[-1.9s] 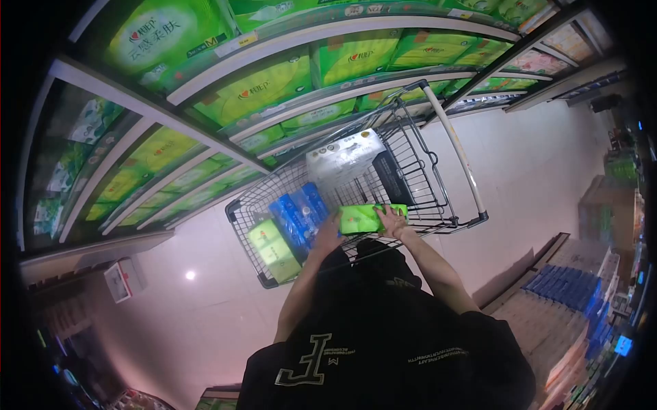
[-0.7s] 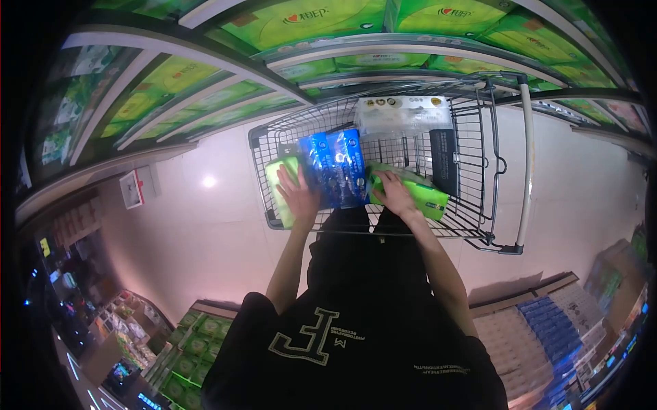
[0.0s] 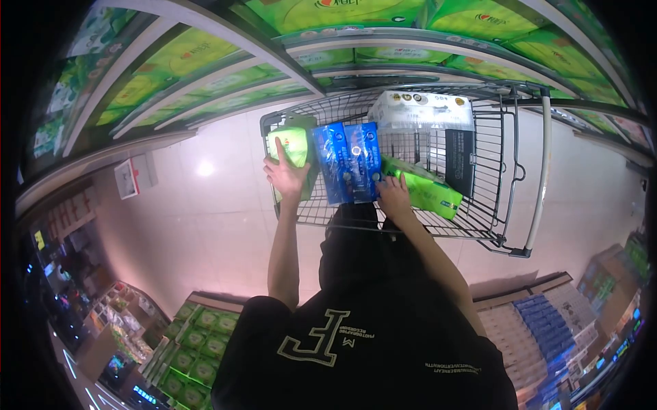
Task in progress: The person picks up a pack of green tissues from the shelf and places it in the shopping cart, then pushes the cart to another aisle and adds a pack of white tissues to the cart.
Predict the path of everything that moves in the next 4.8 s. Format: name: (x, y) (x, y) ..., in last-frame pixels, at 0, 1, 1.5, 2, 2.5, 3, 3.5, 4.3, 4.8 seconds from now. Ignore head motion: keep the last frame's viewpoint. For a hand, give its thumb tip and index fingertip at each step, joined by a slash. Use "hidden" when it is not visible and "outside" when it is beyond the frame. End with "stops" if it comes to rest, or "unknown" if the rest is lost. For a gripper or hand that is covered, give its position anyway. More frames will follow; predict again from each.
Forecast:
small light green tissue pack: (288, 154) (305, 149) stops
left hand: (307, 168)/(274, 139) (334, 167)/(324, 156) (332, 164)/(332, 160) (396, 199)/(416, 176) (406, 215)/(409, 186) (399, 202)/(403, 188) (425, 115)/(428, 99) unknown
right hand: (380, 198)/(379, 183) (355, 177)/(382, 163) (362, 181)/(374, 164) (452, 194)/(452, 204) (442, 196)/(464, 194) (431, 207)/(441, 190) (512, 127)/(516, 104) unknown

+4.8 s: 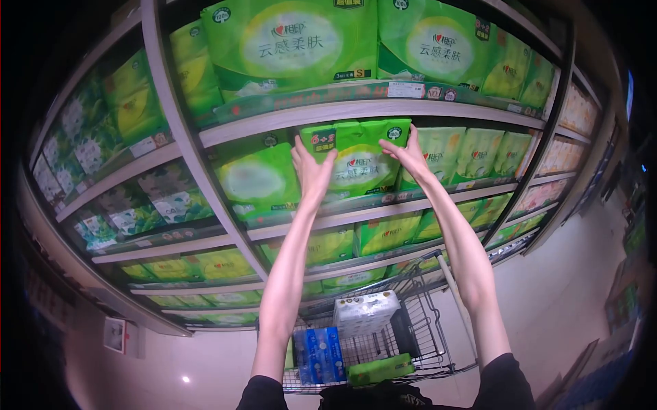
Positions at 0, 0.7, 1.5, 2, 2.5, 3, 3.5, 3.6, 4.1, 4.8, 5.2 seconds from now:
large green tissue pack: (355, 160) (362, 158) (359, 216) (371, 303) (381, 354) (377, 352) (370, 345) (373, 344) (370, 343) (373, 346) (381, 342)
left hand: (335, 151)/(295, 139) (333, 167)/(301, 164) (343, 258)/(326, 240) (351, 343)/(340, 319) (351, 352)/(357, 354) (353, 339)/(364, 341) (354, 338)/(344, 339) (359, 342)/(344, 339) (355, 336)/(342, 333) (344, 348)/(360, 327) (361, 357)/(368, 335)
right hand: (381, 142)/(409, 124) (408, 169)/(426, 160) (415, 239)/(408, 232) (420, 325)/(426, 301) (415, 343)/(414, 345) (400, 327)/(407, 338) (392, 324)/(401, 333) (396, 322)/(401, 333) (398, 334)/(399, 340) (400, 344)/(403, 342) (406, 331)/(408, 329)

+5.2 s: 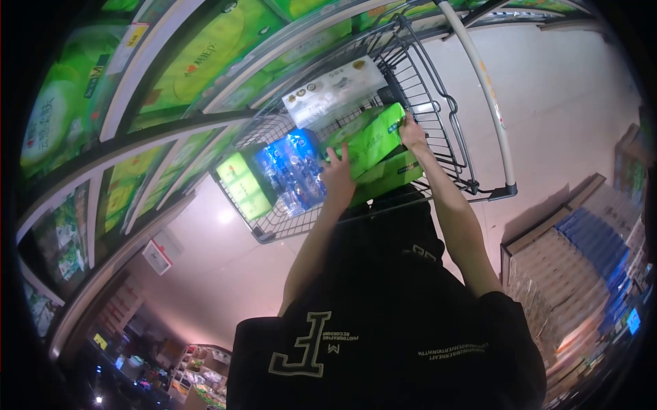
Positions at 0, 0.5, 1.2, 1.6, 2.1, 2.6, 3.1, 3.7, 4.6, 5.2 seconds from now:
large green tissue pack: (386, 176) (386, 176) (376, 176) (376, 172) (404, 207) (294, 216) (306, 199) (268, 202) (342, 220) (346, 208)
left hand: (344, 177)/(344, 143) (335, 174)/(329, 146) (347, 170)/(345, 166) (351, 175)/(349, 171) (369, 268)/(336, 217) (309, 290)/(281, 261) (265, 253)/(284, 242) (284, 311)/(250, 268) (245, 247)/(212, 240) (247, 278)/(210, 255)
right hand: (402, 119)/(404, 113) (394, 138)/(403, 129) (397, 145)/(403, 148) (400, 146)/(416, 147) (463, 176)/(482, 166) (314, 216)/(329, 192) (334, 161)/(344, 160) (368, 268)/(347, 187) (398, 235)/(385, 213) (406, 234)/(406, 189)

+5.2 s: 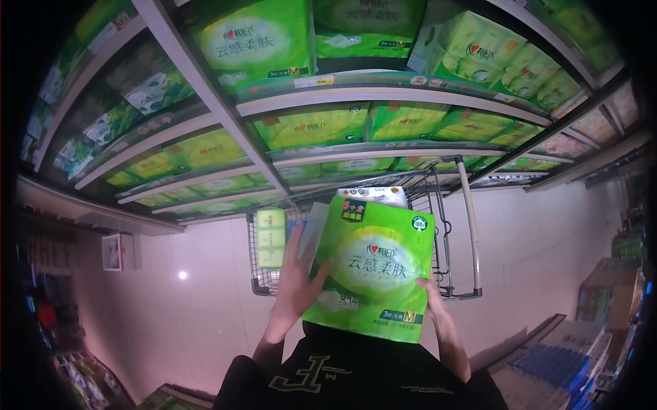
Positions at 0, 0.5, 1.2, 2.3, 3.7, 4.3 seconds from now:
metal shopping cart: (364, 236) (364, 236) (364, 236) (364, 236) (362, 238) (360, 250)
large green tissue pack: (372, 269) (386, 261) (392, 44) (385, 24) (382, 33) (382, 33)
left hand: (325, 258)/(307, 230) (347, 238)/(353, 237) (329, 78)/(320, 57) (356, 13)/outside (394, 293)/(395, 283) (430, 297)/(423, 297)
right hand: (417, 282)/(418, 261) (431, 277)/(444, 250) (477, 82)/(487, 70) (436, 32)/(462, 19) (477, 226)/(477, 226) (464, 245)/(476, 223)

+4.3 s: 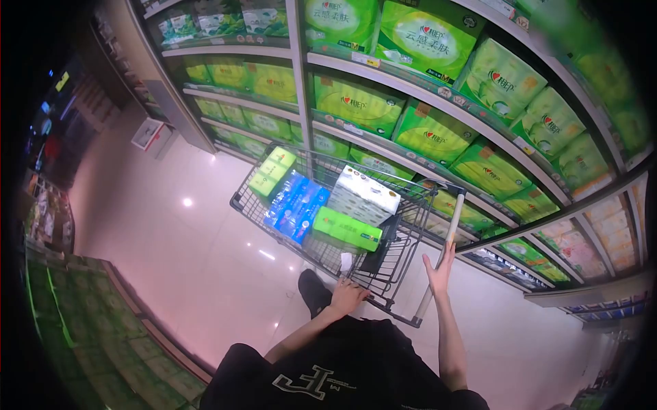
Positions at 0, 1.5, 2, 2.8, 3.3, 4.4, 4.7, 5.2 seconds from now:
metal shopping cart: (334, 220) (281, 218) (244, 202) (205, 182) (191, 174) (191, 152) stops
left hand: (367, 293)/(362, 292) (288, 276)/(271, 270) (253, 259)/(239, 253) (226, 235)/(207, 235) (203, 227)/(186, 224) (176, 195)/(172, 201) (181, 195)/(179, 195) (178, 196)/(175, 194)
right hand: (426, 256)/(449, 242) (341, 263)/(335, 245) (289, 246)/(288, 228) (235, 215)/(237, 200) (207, 209)/(212, 206) (231, 126)/(237, 124) (225, 125)/(227, 123) (215, 127)/(215, 125)

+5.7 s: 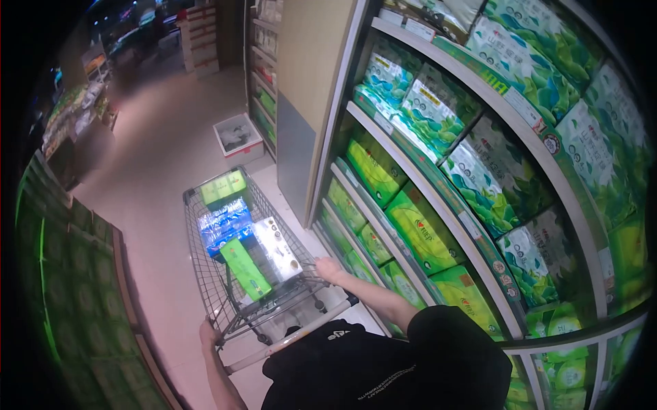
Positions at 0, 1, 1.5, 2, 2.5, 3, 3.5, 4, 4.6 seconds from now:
metal shopping cart: (251, 256) (224, 199) (225, 175) (220, 162) (203, 151) (186, 144) (176, 142) (166, 144) (158, 152)
left hand: (216, 331)/(211, 323) (191, 269)/(186, 259) (193, 237)/(189, 232) (189, 223)/(185, 217) (171, 207)/(170, 203) (157, 191)/(155, 189) (151, 186)/(149, 183) (144, 187)/(142, 184) (143, 193)/(141, 193)
right hand: (319, 269)/(319, 265) (287, 212)/(289, 208) (280, 183)/(281, 180) (268, 167)/(269, 164) (245, 155)/(247, 153) (227, 147)/(228, 145) (214, 140)/(216, 139) (200, 136)/(202, 135) (187, 137)/(189, 137)

